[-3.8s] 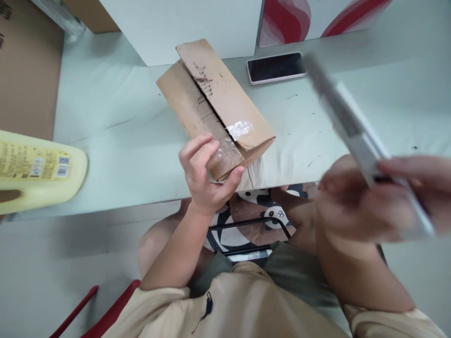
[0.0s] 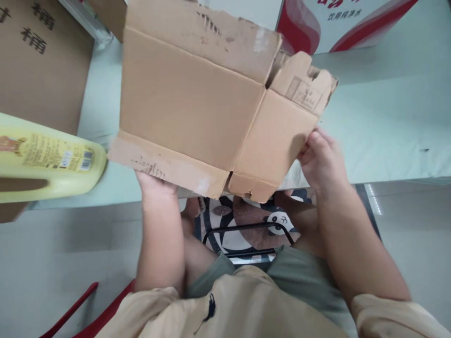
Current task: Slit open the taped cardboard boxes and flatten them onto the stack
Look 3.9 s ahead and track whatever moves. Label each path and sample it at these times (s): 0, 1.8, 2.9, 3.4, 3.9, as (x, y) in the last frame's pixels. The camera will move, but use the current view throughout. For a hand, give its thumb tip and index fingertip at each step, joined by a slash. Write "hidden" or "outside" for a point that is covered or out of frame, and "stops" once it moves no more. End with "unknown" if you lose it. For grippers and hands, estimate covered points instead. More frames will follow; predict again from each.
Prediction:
small taped cardboard box: (215, 103) outside (389, 16) stops
left hand: (128, 136)/(148, 123) (187, 131)/(198, 134) (101, 144)/(112, 137) (103, 147)/(118, 144) (104, 148)/(117, 150)
right hand: (304, 133)/(291, 133) outside (148, 74)/(138, 68) unknown

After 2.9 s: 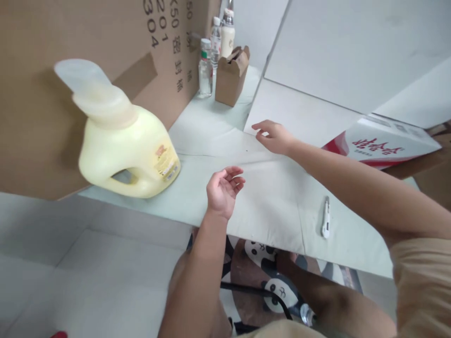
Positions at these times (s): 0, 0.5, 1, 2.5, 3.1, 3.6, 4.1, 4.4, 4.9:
small taped cardboard box: (231, 77) hidden hidden (308, 215) (285, 211) (290, 220) (284, 215) stops
left hand: (226, 172)/(237, 171) (225, 174)/(237, 176) (217, 173)/(222, 176) (336, 184)/(296, 184) (300, 186)/(289, 173) (300, 189)/(297, 179) (288, 182)/(288, 183) (290, 184)/(286, 184) (296, 194)/(293, 183)

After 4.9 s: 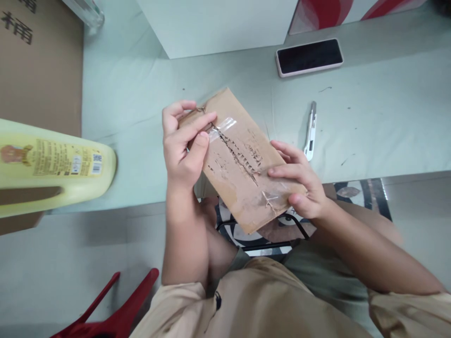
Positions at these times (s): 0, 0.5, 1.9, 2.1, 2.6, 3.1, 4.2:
small taped cardboard box: (240, 161) (242, 162) (220, 162) (236, 147) (276, 108) (257, 139) (253, 143)
left hand: (207, 136)/(213, 117) (195, 130)/(214, 117) unknown
right hand: (288, 201)/(266, 177) (303, 197)/(278, 159) (315, 168)/(258, 163) unknown

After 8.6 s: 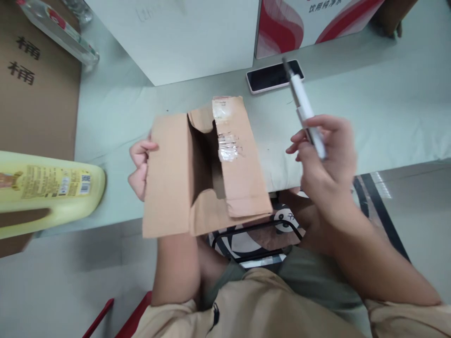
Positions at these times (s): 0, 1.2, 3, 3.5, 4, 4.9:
white utility knife: (304, 111) hidden hidden hidden hidden (277, 139)
small taped cardboard box: (210, 169) (236, 135) (217, 136) (205, 163) (186, 131) (285, 77)
left hand: (149, 158)/(155, 152) (184, 153)/(186, 150) (173, 161)/(158, 141) unknown
right hand: (297, 149)/(292, 128) (299, 144)/(288, 116) (269, 149)/(263, 140) (270, 156)/(272, 126) (276, 150)/(272, 157) unknown

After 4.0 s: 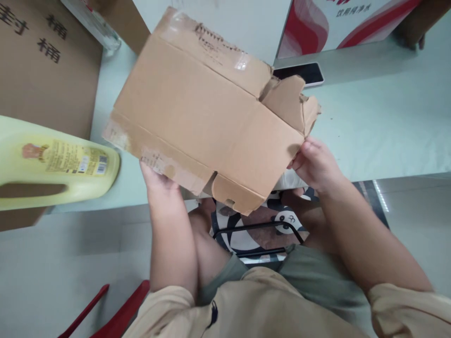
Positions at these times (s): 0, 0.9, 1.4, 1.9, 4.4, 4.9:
small taped cardboard box: (211, 117) (319, 72) (422, 28) (422, 28) (422, 28) hidden
left hand: (135, 136)/(164, 136) (191, 131)/(196, 134) (208, 122)/(214, 128) (215, 122)/(222, 128) (182, 125)/(199, 132) (121, 142)/(144, 146)

